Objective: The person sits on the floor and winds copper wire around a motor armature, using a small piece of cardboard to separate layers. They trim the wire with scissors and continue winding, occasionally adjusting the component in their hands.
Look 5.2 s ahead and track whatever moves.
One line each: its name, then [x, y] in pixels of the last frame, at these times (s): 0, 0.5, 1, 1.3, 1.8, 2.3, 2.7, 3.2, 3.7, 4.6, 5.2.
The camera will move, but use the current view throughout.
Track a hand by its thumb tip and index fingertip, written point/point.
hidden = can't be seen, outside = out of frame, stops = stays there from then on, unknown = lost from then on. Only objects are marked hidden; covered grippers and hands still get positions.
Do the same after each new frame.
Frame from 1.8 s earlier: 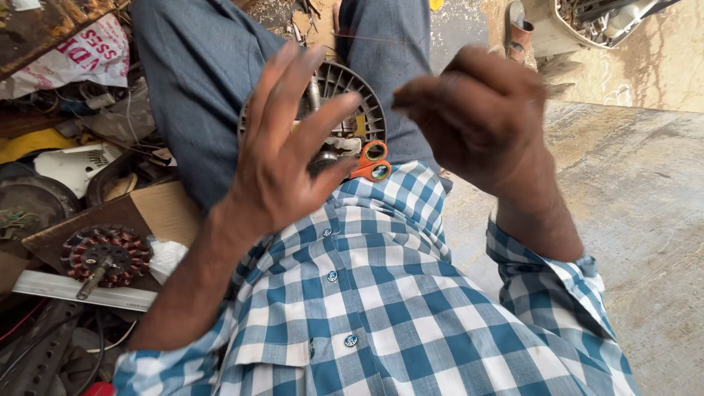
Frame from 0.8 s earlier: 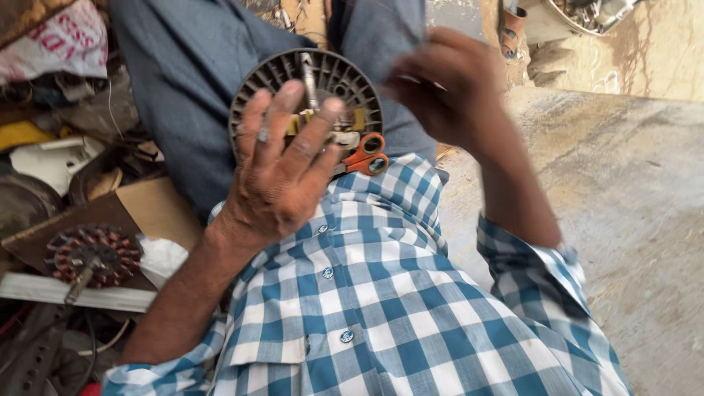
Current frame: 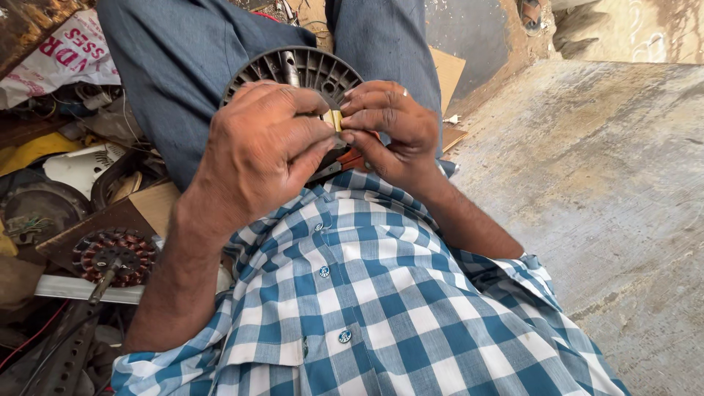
motor armature with steel shaft and yellow insulation: [321, 121] [303, 125] [314, 121] [311, 121] [310, 124] [294, 130] stops
thin copper wire: hidden hidden hidden hidden hidden hidden [342, 10] [249, 165] hidden hidden hidden
left hand: [337, 142]/[331, 129] [305, 136]/[288, 118] [311, 129]/[305, 116] [316, 124]/[312, 107] [309, 124]/[315, 106] [321, 60]/[310, 57] [322, 135]/[319, 136] [327, 106]/[330, 97] [328, 71]/[317, 54] [328, 141]/[326, 138] [308, 78]/[309, 69]
right hand: [347, 134]/[351, 124] [338, 131]/[339, 115] [343, 119]/[344, 105] [353, 111]/[349, 95] [350, 102]/[319, 85] [332, 18]/[336, 15] [360, 90]/[375, 85] [359, 170]/[353, 162] [334, 78]/[337, 70] [383, 138]/[378, 124] [338, 152]/[349, 148]

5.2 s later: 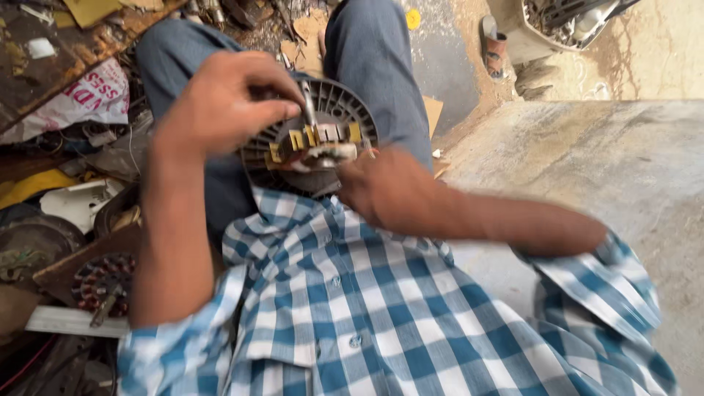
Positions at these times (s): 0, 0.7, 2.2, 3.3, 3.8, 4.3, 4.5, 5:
motor armature with steel shaft and yellow insulation: [315, 141] [315, 141] [315, 141] [320, 133] [305, 137] [238, 144] [245, 153] [255, 156]
round black ribbed plastic disc: [309, 136] [309, 136] [309, 136] [318, 144] [306, 145] [247, 158] [250, 162] [247, 173]
left hand: [318, 106]/[317, 99] [318, 103]/[327, 94] [315, 114]/[322, 110] [364, 70]/[336, 66] [356, 67]/[328, 66] [224, 63]/[218, 34] [140, 115]/[138, 92] [277, 169]/[253, 154]
right hand: [341, 173]/[351, 169] [345, 157]/[354, 153] [390, 260]/[379, 251] [364, 77]/[359, 58] [328, 70]/[318, 91] [258, 84]/[276, 105] [259, 82]/[276, 99] [315, 108]/[294, 81]

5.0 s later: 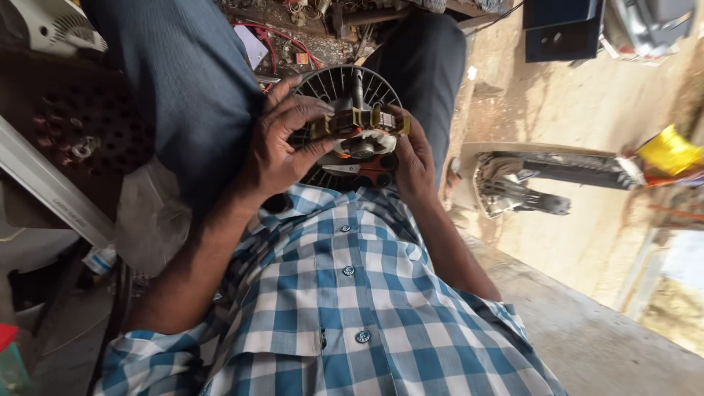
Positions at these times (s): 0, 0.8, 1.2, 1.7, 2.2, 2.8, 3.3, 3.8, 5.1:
motor armature with steel shaft and yellow insulation: [359, 121] [354, 125] [340, 114] [315, 114] [306, 126] [323, 146] [338, 154] [340, 146] [326, 130]
round black ribbed plastic disc: [347, 128] [335, 118] stops
left hand: [341, 143]/[331, 119] [334, 140]/[325, 115] [324, 134]/[319, 128] [292, 131]/[284, 132] [289, 141]/[280, 124] [316, 163]/[325, 139] [334, 158]/[344, 140] [334, 166]/[337, 146] [343, 88]/[335, 83]
right hand: [397, 125]/[389, 96] [382, 157]/[387, 134] [370, 143]/[369, 129] [347, 140]/[349, 123] [327, 158]/[339, 132] [328, 169]/[349, 139] [341, 164]/[362, 141] [364, 144]/[335, 130] [347, 106]/[354, 102]

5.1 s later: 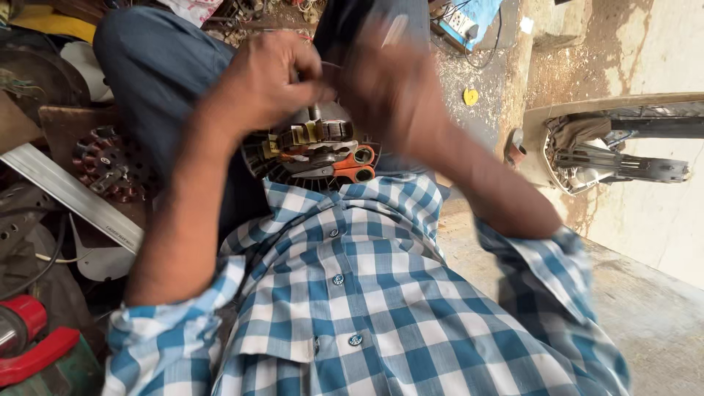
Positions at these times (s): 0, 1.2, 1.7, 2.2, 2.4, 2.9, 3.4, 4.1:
orange-handled scissors: [339, 167] [339, 167] [339, 167] [339, 167] [339, 168] [296, 188] [276, 182] [332, 163]
left hand: [330, 86]/[321, 83] [323, 86]/[316, 80] [295, 168]/[290, 160] [309, 189]/[312, 172] [309, 184]/[307, 176] [277, 210]/[279, 201] [295, 185]/[274, 179] [316, 168]/[306, 157]
right hand: [342, 104]/[348, 98] [344, 84]/[345, 79] [336, 79]/[347, 77] [375, 152]/[377, 133] [359, 173]/[363, 144] [369, 155]/[375, 126] [330, 173]/[342, 116] [324, 165]/[336, 115]

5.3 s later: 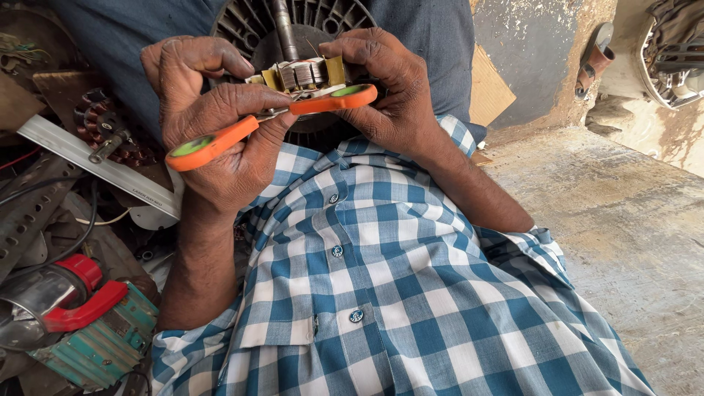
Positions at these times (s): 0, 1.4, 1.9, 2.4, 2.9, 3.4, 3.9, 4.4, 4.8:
motor armature with steel shaft and yellow insulation: [297, 77] [298, 76] [301, 75] [302, 74] [300, 73] [299, 65] stops
orange-handled scissors: [272, 113] [290, 135] [292, 128] [295, 127] [299, 129] [297, 128] [298, 128] [301, 115] [293, 121]
left hand: [302, 113]/[283, 95] [311, 121]/[299, 111] [312, 121]/[297, 111] [311, 122]/[304, 108] [315, 121]/[310, 108] [312, 121]/[309, 105] [299, 128]/[307, 104] [302, 104]/[307, 93] [303, 107]/[304, 101]

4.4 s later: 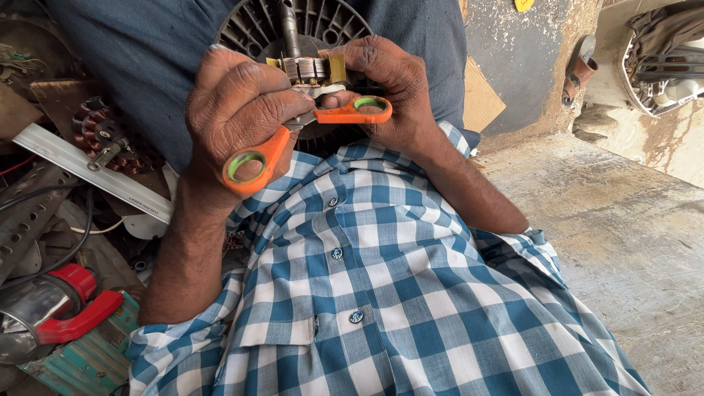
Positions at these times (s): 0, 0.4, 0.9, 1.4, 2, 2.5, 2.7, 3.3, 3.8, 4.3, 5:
motor armature with steel shaft and yellow insulation: [299, 70] [299, 71] [298, 70] [297, 69] [300, 70] [301, 70] [301, 69] [304, 71] [305, 70] [315, 81] [323, 98]
orange-handled scissors: [300, 122] [292, 128] [299, 124] [303, 128] [285, 130] [290, 124] [298, 128] [297, 146] [321, 140] stops
left hand: [300, 111]/[305, 101] [301, 114]/[303, 108] [303, 108]/[305, 102] [314, 114]/[310, 104] [293, 109]/[296, 104] [296, 105]/[298, 100] [305, 127]/[304, 107] [309, 122]/[301, 117] [318, 171]/[300, 137] [305, 106]/[283, 69] [326, 114]/[317, 92]
right hand: [327, 105]/[325, 61] [328, 105]/[324, 62] [327, 107]/[324, 61] [332, 103]/[327, 62] [334, 108]/[329, 58] [338, 106]/[334, 59] [341, 106]/[334, 57] [339, 101]/[332, 56] [349, 102]/[355, 45] [359, 105]/[349, 68] [358, 116]/[351, 74]

